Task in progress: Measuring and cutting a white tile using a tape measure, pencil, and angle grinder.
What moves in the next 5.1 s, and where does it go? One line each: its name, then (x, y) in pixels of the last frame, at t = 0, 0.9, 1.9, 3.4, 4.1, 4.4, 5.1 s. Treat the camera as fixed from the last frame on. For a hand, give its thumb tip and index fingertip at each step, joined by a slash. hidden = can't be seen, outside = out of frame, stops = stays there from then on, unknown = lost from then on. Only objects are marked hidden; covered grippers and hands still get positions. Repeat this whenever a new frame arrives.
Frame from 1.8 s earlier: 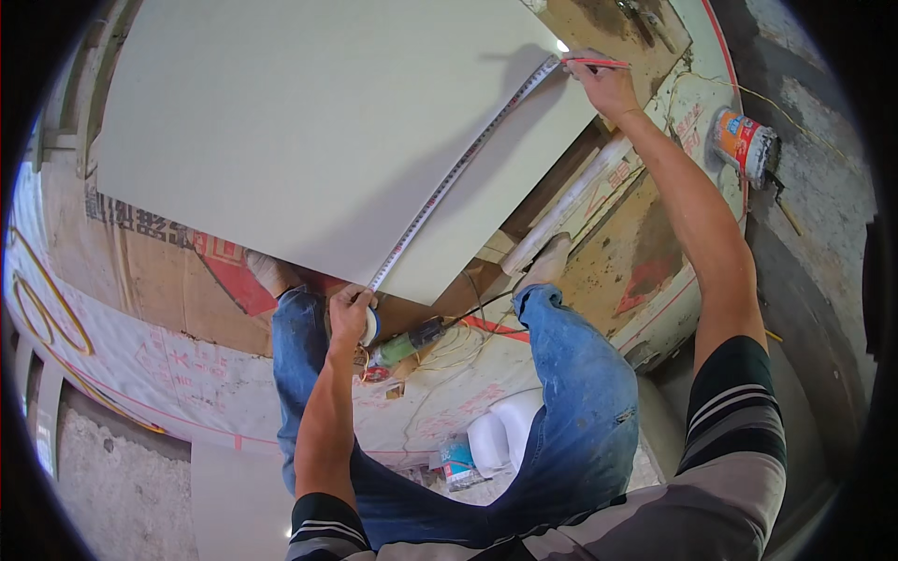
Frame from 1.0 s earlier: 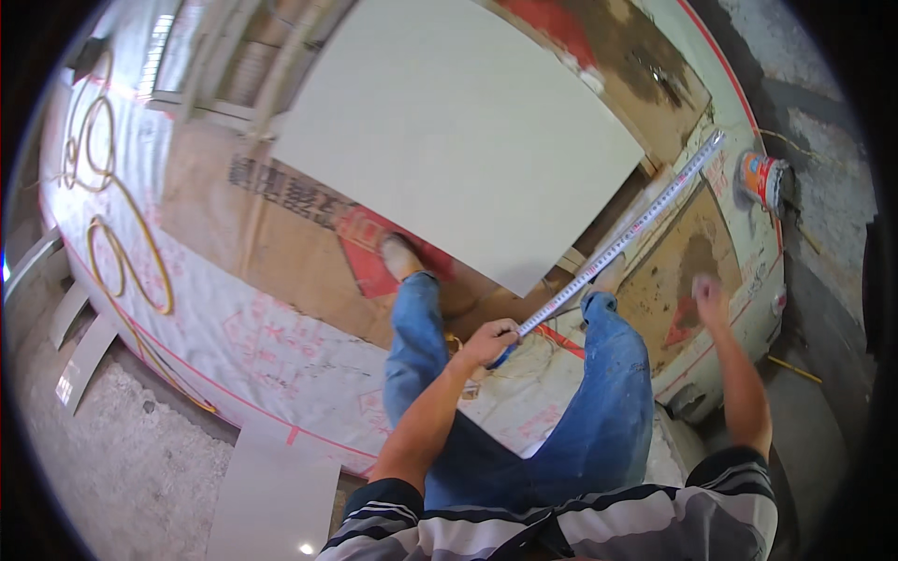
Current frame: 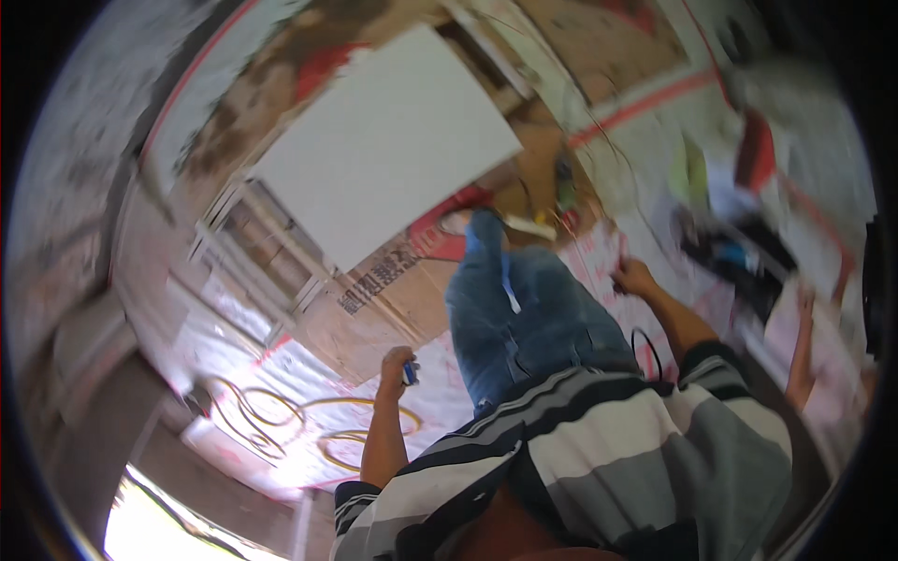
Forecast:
tape measure: (408, 373) (337, 207) (331, 190) stops
red pencil: (620, 255) (524, 198) (515, 194) hidden hidden hidden hidden
green angle grinder: (565, 189) (565, 189) (574, 200) (503, 150) (433, 101) (424, 80) (422, 73)
left hand: (408, 351)/(411, 350) (347, 213)/(343, 196) (387, 158)/(383, 144) (501, 181)/(504, 174) (430, 89)/(427, 87) (417, 68)/(412, 67) (411, 61)/(407, 61)
right hand: (612, 273)/(618, 282) (528, 210)/(534, 210) (584, 193)/(581, 189) (500, 152)/(497, 148) (432, 119)/(438, 99) (419, 95)/(428, 73) (415, 87)/(423, 67)

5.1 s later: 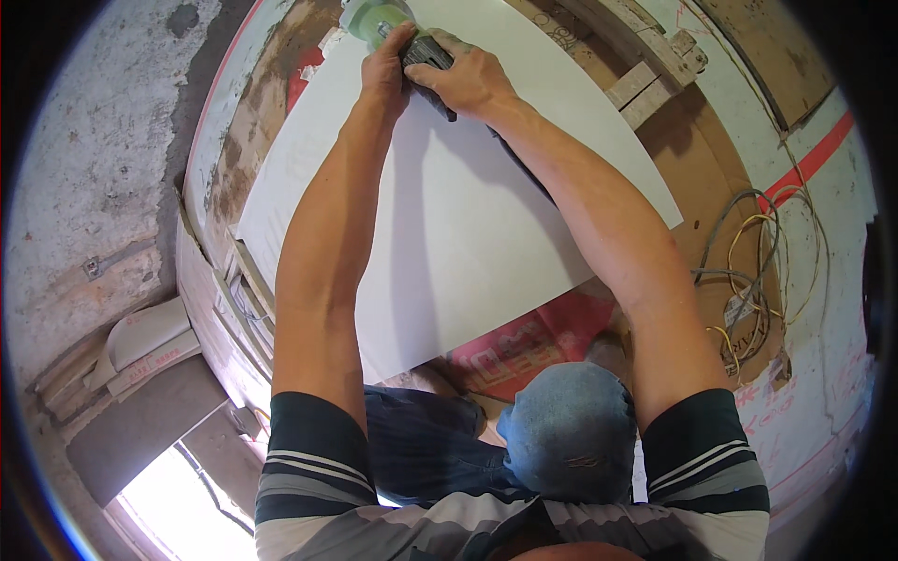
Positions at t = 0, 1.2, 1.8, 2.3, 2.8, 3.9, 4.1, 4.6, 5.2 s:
green angle grinder: (396, 34) (407, 42) (417, 53) (419, 53) (428, 61) (446, 85) (450, 86) (466, 104) (485, 124)
left hand: (408, 26)/(412, 32) (422, 31)/(425, 38) (439, 44)/(438, 51) (439, 43)/(441, 51) (448, 53)/(450, 60) (467, 77)/(468, 82) (470, 83)/(471, 88) (487, 100)/(485, 104) (507, 121)/(502, 122)
right hand: (410, 74)/(441, 35) (423, 79)/(454, 40) (440, 92)/(460, 53) (441, 95)/(466, 58) (450, 106)/(481, 63) (476, 140)/(502, 93) (479, 146)/(505, 99) (495, 168)/(519, 116) (514, 190)/(538, 135)

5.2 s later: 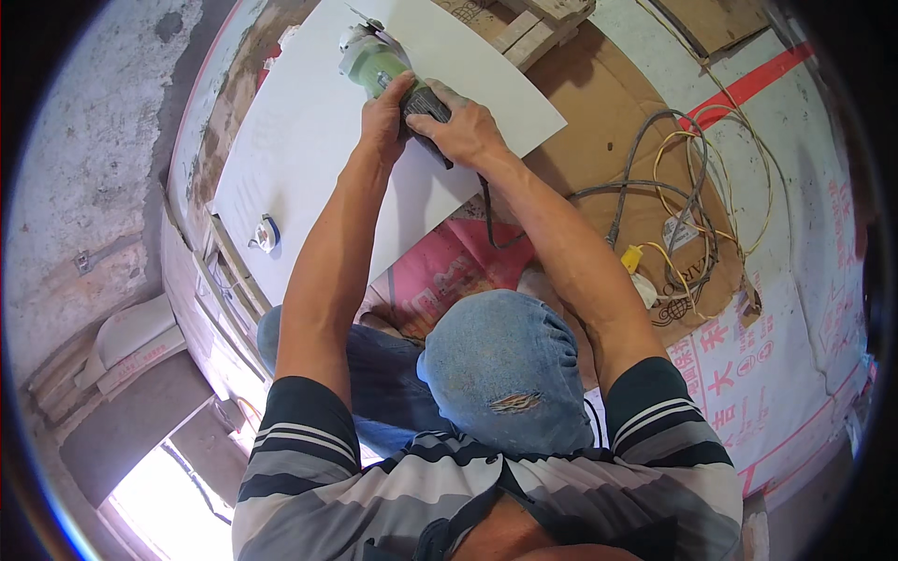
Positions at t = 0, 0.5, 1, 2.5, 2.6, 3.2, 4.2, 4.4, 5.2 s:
green angle grinder: (390, 79) (400, 92) (412, 104) (455, 148) (455, 149) (477, 173) (505, 203) (509, 207) (515, 221)
right hand: (409, 121)/(437, 83) (422, 135)/(446, 95) (436, 149)/(459, 105) (490, 207)/(504, 160) (491, 209)/(505, 161) (510, 235)/(523, 183) (540, 269)/(552, 215) (545, 274)/(556, 220) (546, 288)/(561, 229)

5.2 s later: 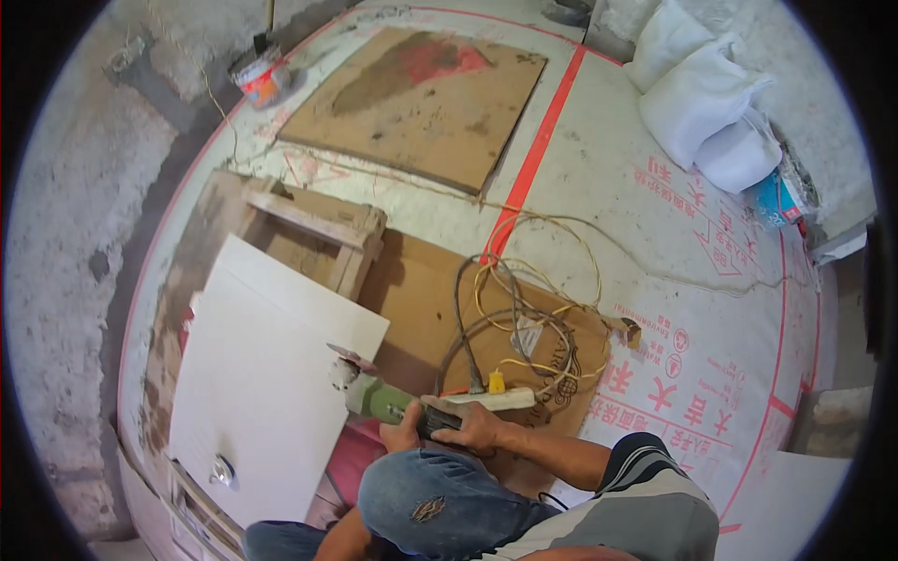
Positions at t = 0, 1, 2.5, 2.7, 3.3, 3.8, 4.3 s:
green angle grinder: (390, 404) (232, 305) (229, 300) stops
left hand: (410, 401)/(404, 397) (243, 297)/(246, 300) (234, 288)/(241, 290) stops
right hand: (434, 437)/(424, 393) (254, 335)/(258, 303) (245, 321)/(250, 299) stops

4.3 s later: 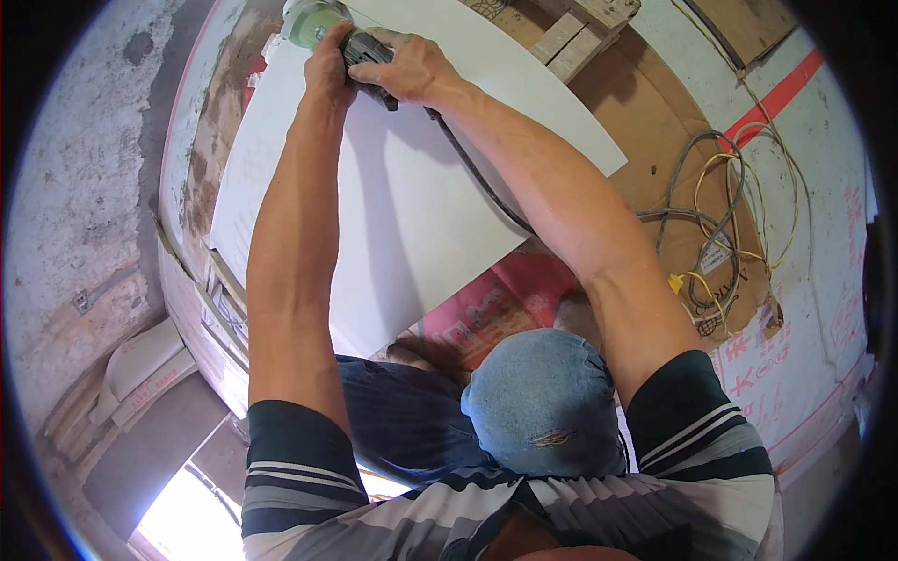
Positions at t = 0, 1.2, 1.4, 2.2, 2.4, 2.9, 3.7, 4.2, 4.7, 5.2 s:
green angle grinder: (334, 35) (340, 40) (343, 41) (352, 49) (355, 51) (363, 57) (372, 63) (382, 70) (391, 76) (392, 79)
right hand: (352, 77)/(369, 40) (362, 81)/(378, 41) (364, 84)/(379, 47) (372, 92)/(391, 49) (377, 95)/(398, 50) (388, 107)/(408, 60) (401, 115)/(419, 68) (410, 125)/(430, 76) (418, 132)/(433, 83) (424, 139)/(442, 89)

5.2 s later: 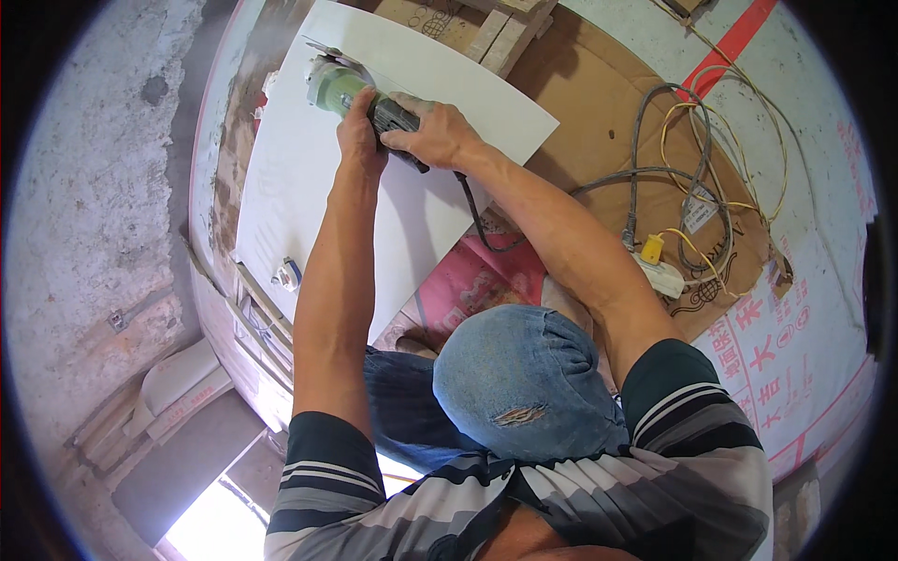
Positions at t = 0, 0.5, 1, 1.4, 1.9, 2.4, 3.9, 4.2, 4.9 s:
green angle grinder: (359, 98) (363, 103) (368, 106) (369, 106) (376, 113) (383, 116) (401, 129) (406, 132) (418, 143)
left hand: (369, 89)/(375, 92) (374, 92)/(381, 96) (380, 97)/(386, 101) (382, 96)/(388, 100) (389, 101)/(394, 105) unknown
right hand: (386, 142)/(402, 99) (392, 146)/(408, 102) (398, 152)/(413, 106) (400, 152)/(415, 107) (411, 159)/(423, 111) (416, 164)/(428, 116) (445, 184)/(453, 135) (451, 188)/(459, 138) (466, 200)/(472, 147)

